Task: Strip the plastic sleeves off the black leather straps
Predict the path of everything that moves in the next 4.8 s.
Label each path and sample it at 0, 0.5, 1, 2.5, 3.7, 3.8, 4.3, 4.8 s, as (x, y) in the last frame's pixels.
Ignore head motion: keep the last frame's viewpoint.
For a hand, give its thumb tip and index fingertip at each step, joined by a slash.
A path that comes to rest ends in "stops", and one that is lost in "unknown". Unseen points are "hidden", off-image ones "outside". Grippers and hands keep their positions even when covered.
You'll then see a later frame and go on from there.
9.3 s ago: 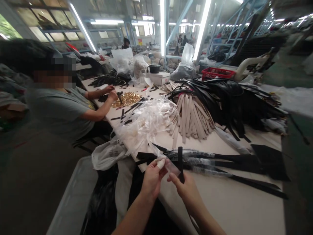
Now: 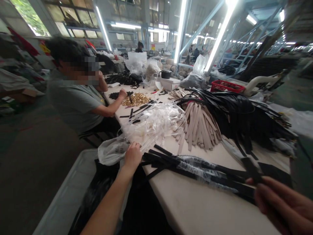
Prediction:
black leather strap: hidden (188, 215) (175, 207) (178, 191) (183, 222) (183, 222) (185, 221) (185, 211)
clear plastic sleeve: hidden (147, 143) (155, 156) (157, 166) (161, 159) (161, 158) (167, 161) (166, 160)
left hand: (138, 152)/(143, 148) (140, 151)/(141, 148) (158, 171)/(159, 166) (165, 175)/(168, 175) (169, 166)/(171, 167) (168, 165)/(170, 167) (173, 171)/(178, 176) (176, 177)/(181, 180)

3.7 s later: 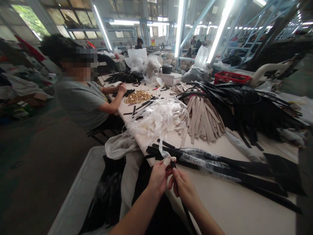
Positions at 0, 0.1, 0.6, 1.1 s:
black leather strap: (184, 206) (185, 206) (186, 205) (186, 197)
left hand: (170, 157)/(173, 159) (170, 156)/(172, 158) (174, 161)/(180, 166) (178, 167)/(182, 169)
right hand: (173, 167)/(168, 178) (173, 168)/(168, 178) (173, 170)/(169, 182) (182, 189)/(177, 195)

